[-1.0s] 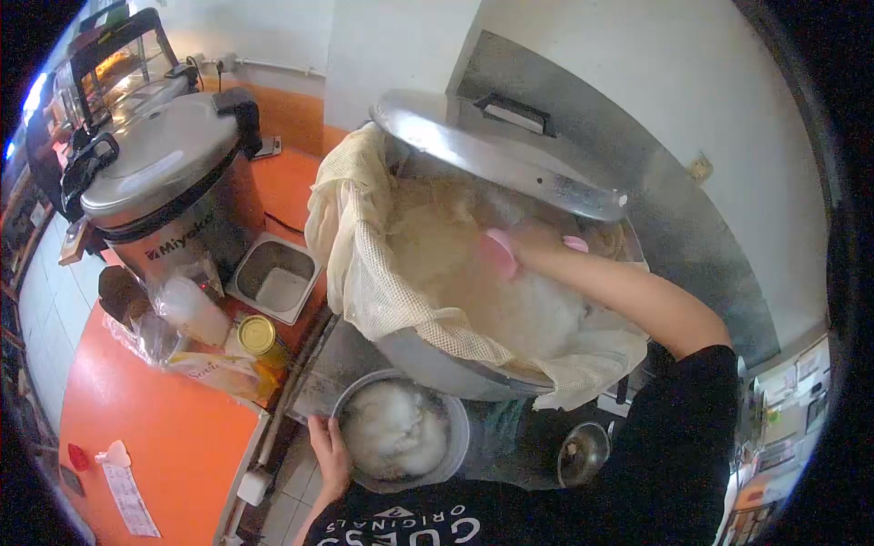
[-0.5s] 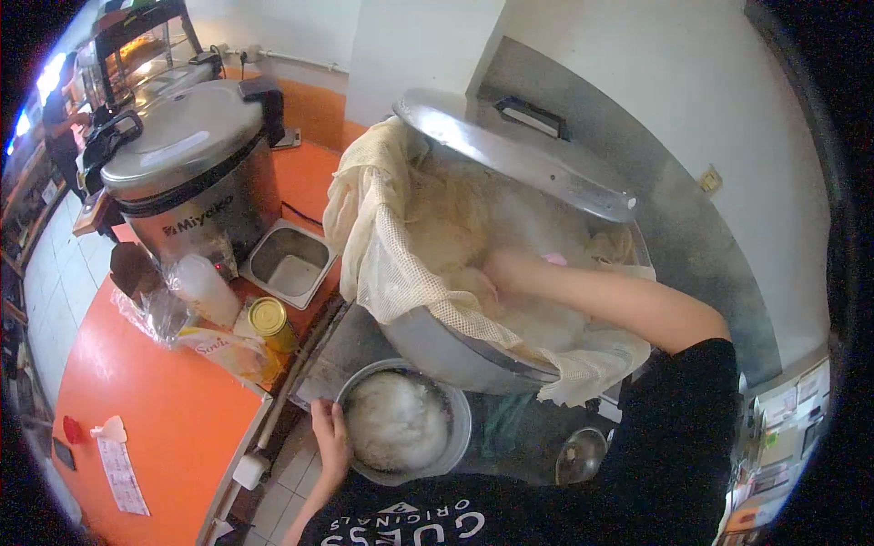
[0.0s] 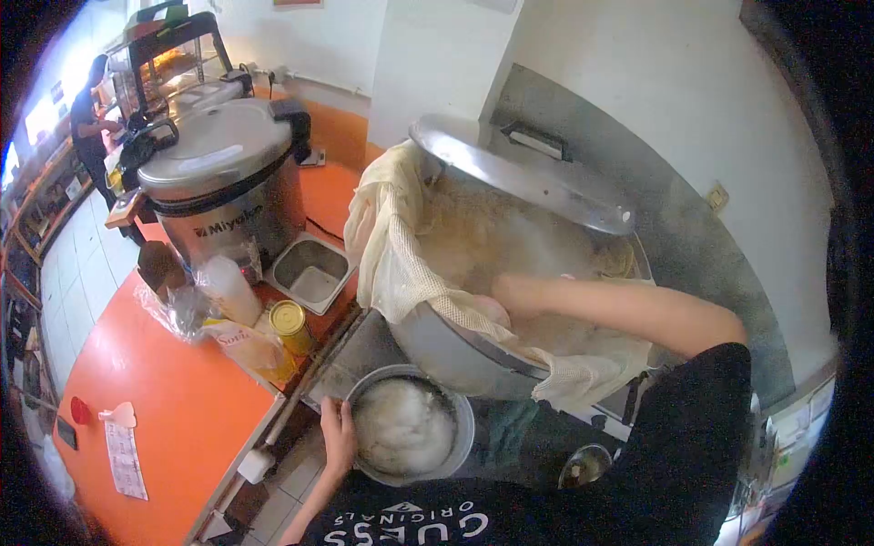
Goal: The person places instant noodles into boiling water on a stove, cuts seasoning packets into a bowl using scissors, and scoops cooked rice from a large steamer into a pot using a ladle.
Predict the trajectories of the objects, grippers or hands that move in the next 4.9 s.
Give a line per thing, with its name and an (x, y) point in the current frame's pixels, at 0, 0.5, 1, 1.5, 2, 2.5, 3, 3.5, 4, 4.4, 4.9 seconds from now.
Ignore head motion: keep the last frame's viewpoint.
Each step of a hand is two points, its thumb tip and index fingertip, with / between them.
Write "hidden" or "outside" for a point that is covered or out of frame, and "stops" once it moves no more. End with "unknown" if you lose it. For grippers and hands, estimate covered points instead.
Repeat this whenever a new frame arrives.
pink plastic ladle: (489, 308) (582, 290) (552, 397) (445, 440) (427, 419) (479, 401) (584, 301) (571, 328) (561, 343) (542, 332) (567, 297)
left hand: (345, 404)/(342, 409) (347, 405)/(343, 407) (339, 435)/(335, 435) (339, 435)/(335, 435) (341, 434)/(337, 434) (345, 414)/(342, 413) (351, 403)/(349, 394) (342, 400)/(342, 393) (341, 399)/(343, 395) (338, 399)/(342, 396) (353, 399)/(350, 396)
right hand: (509, 321)/(503, 313) (596, 322)/(582, 300) (552, 433)/(570, 391) (467, 459)/(472, 443) (449, 423)/(462, 421) (522, 423)/(527, 414) (607, 308)/(609, 297) (560, 360)/(533, 352) (571, 364)/(560, 349) (544, 357)/(524, 349) (578, 323)/(566, 312)

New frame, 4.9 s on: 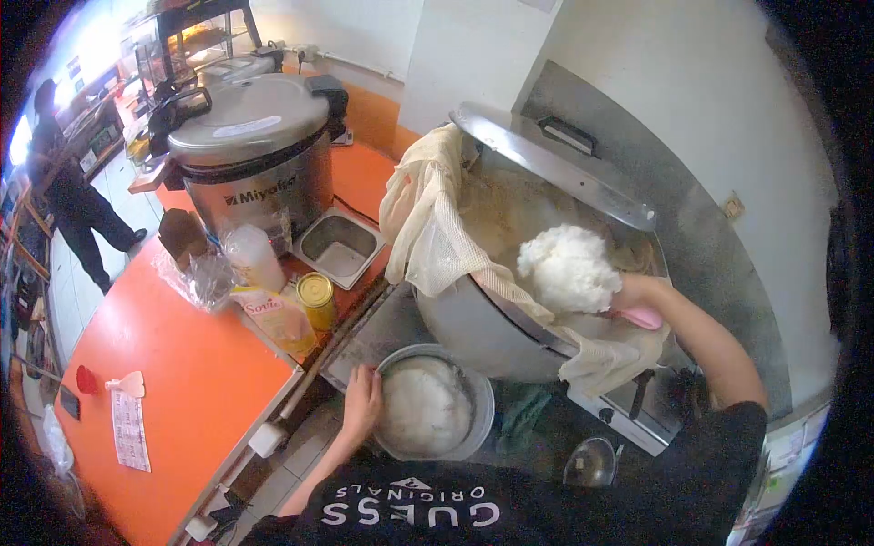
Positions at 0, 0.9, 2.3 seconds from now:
pink plastic ladle: (590, 287) (434, 414) (513, 431)
left hand: (377, 374)/(374, 371) (358, 423)/(353, 419) (368, 389)/(369, 385)
right hand: (599, 312)/(588, 301) (456, 438)/(463, 407) (525, 472)/(531, 474)

